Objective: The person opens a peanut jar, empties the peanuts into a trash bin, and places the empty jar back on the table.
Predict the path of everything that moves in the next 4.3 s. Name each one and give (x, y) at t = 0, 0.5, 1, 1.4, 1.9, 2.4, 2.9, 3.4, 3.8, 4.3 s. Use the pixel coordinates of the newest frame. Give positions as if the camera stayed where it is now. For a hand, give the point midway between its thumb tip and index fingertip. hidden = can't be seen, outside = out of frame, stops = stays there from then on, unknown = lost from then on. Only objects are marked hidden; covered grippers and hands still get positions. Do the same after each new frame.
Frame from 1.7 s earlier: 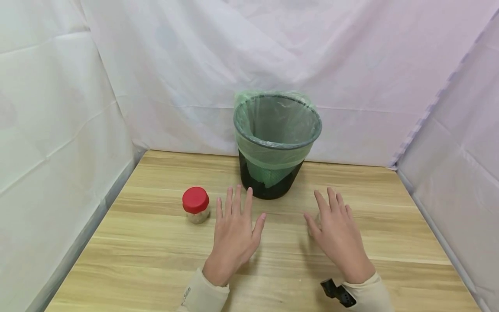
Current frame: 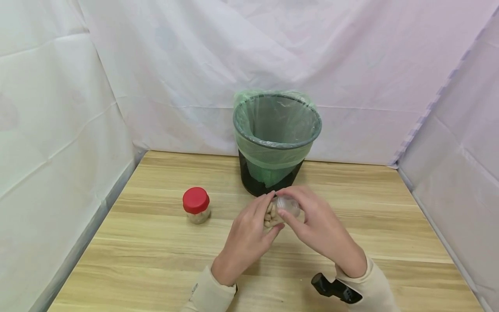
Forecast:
narrow clear plastic jar: (274, 214) (271, 212) (270, 212) (269, 212) (268, 212) (269, 213) (269, 215) (269, 214) (270, 214) (255, 203)
translucent white lid: (288, 206) (285, 205) (284, 207) (285, 206) (283, 208) (284, 206) (286, 211) (285, 208) (288, 210) (320, 195)
left hand: (279, 211) (275, 210) (273, 211) (271, 211) (270, 210) (271, 211) (273, 214) (270, 212) (273, 213) (255, 203)
right hand: (279, 204) (282, 200) (279, 207) (281, 202) (281, 209) (281, 205) (285, 213) (281, 207) (287, 212) (317, 194)

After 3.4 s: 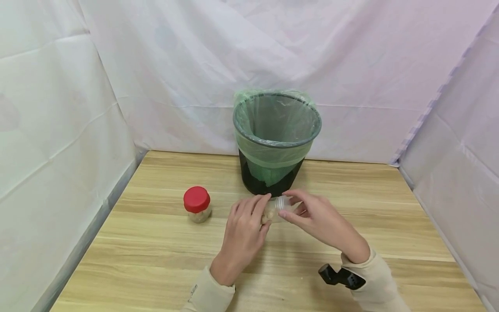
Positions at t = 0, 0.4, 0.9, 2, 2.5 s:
narrow clear plastic jar: (269, 212) (270, 213) (255, 202) (227, 188) (218, 141)
translucent white lid: (285, 206) (287, 208) (320, 194) (354, 216) (356, 219)
left hand: (270, 210) (273, 212) (255, 202) (233, 187) (221, 139)
right hand: (281, 206) (287, 211) (317, 193) (352, 218) (364, 161)

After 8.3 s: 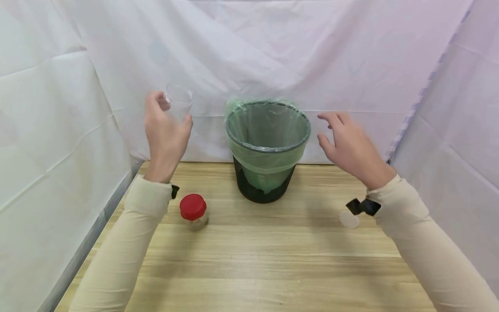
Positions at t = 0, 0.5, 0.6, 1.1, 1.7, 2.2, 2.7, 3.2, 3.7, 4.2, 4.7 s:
narrow clear plastic jar: (178, 103) (161, 166) (159, 175) (155, 203) (159, 208) stops
wide clear plastic jar: (196, 221) (196, 221) (196, 221) (196, 221) (196, 221) (196, 221) (196, 221) (199, 220) (226, 220) (231, 204) (235, 201)
red lid: (193, 206) (193, 206) (193, 206) (193, 206) (193, 206) (193, 206) (193, 206) (195, 208) (226, 205) (244, 194) (249, 194)
left hand: (176, 104) (161, 163) (159, 173) (154, 200) (156, 206) (151, 196) (141, 194) (147, 194) (166, 191) (221, 197) (242, 199)
right hand: (320, 125) (321, 172) (318, 180) (309, 204) (300, 203) (248, 200) (192, 206) (189, 208) (219, 205) (238, 193) (244, 191)

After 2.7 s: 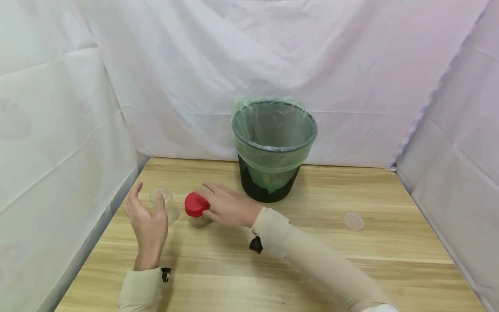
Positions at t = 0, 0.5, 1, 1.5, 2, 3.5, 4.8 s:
wide clear plastic jar: (200, 219) (203, 217) (230, 218) (235, 202) (240, 199) (245, 201) (246, 201)
red lid: (196, 204) (200, 205) (231, 203) (249, 193) (254, 192) (260, 197) (262, 197)
left hand: (148, 190) (154, 190) (172, 187) (226, 195) (247, 197) stops
right hand: (198, 203) (194, 205) (223, 202) (243, 192) (249, 189) (257, 197) (259, 190)

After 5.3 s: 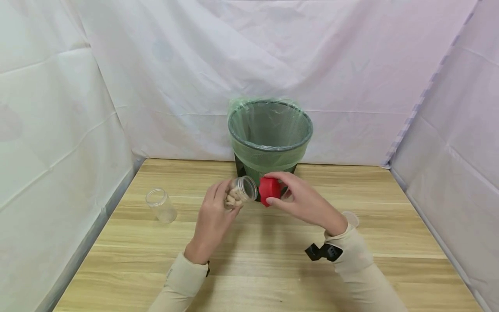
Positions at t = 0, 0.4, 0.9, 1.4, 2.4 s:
wide clear plastic jar: (239, 193) (215, 187) (205, 187) (200, 185) (183, 111)
red lid: (270, 191) (307, 185) (333, 188) (341, 199) (342, 199)
left hand: (235, 194) (215, 187) (205, 187) (201, 186) (184, 106)
right hand: (266, 190) (304, 184) (332, 185) (340, 197) (337, 115)

